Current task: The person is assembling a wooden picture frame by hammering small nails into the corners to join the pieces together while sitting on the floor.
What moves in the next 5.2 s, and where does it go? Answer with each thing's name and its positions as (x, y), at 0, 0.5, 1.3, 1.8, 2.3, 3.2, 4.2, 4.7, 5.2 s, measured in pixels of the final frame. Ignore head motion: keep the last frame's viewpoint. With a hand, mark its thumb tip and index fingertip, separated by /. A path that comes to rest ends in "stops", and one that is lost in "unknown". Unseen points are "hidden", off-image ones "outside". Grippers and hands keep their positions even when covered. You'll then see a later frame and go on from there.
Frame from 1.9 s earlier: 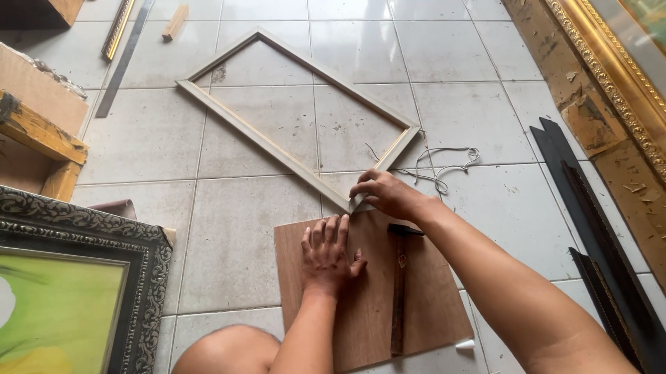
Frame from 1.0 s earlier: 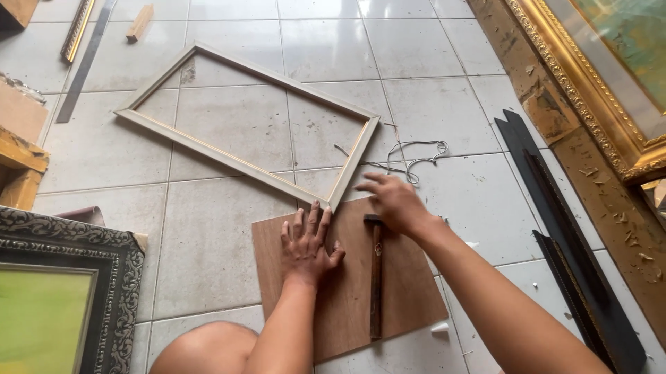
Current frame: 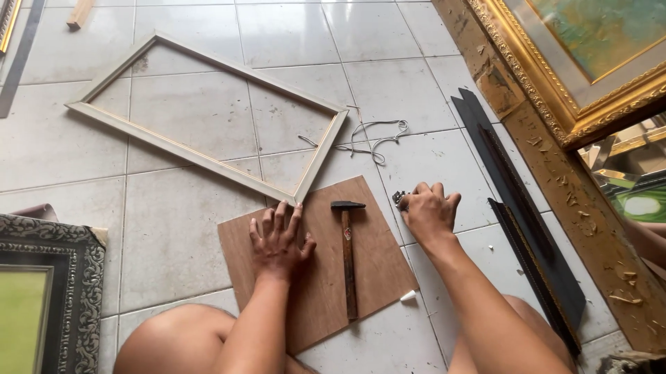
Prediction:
hammer with wooden handle: (349, 252) (349, 252) (349, 252) (349, 252) (344, 254) (321, 225) (313, 220) (342, 229) (344, 239)
small metal nail: hidden (402, 199) (293, 196) (289, 201) (294, 203) (295, 205) hidden hidden hidden
right hand: (407, 211)/(404, 207) (407, 199)/(409, 198) (299, 196)/(289, 190) (294, 201)/(284, 176) (338, 259)/(341, 250) (329, 236)/(313, 208) (325, 234)/(309, 205) (341, 236)/(342, 216) (419, 188)/(413, 186)

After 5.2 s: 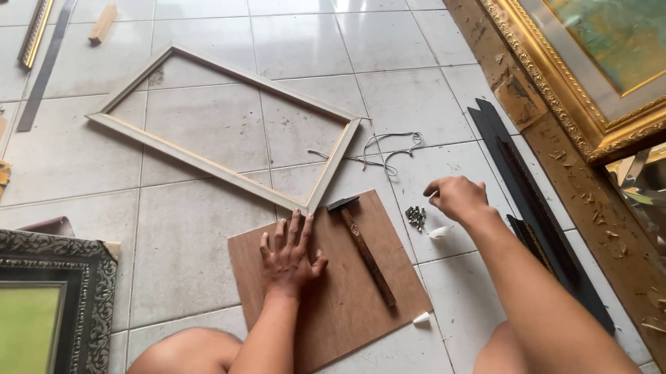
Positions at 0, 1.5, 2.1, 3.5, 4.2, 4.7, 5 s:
left hand: (315, 254)/(310, 214) (314, 258)/(299, 216) (313, 259)/(298, 215) (314, 257)/(297, 224) (314, 258)/(297, 224) (313, 258)/(298, 224) (314, 258)/(306, 217)
right hand: (435, 200)/(428, 197) (310, 211)/(307, 206) (316, 211)/(311, 203) (306, 209)/(304, 205) (305, 209)/(305, 208) (321, 201)/(321, 193) (359, 260)/(366, 237)

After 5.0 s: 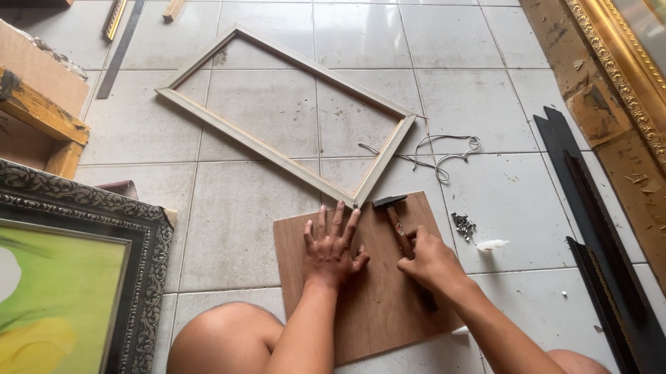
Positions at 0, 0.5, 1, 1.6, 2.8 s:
light wooden picture frame: (290, 109) (290, 109) (290, 109) (290, 109) (282, 128)
hammer with wooden handle: (407, 246) (389, 229) (384, 234) (384, 230) (397, 264)
right hand: (404, 261)/(413, 239) (388, 249)/(384, 214) (384, 249)/(382, 217) (385, 247)/(381, 212) (414, 151)/(401, 133)

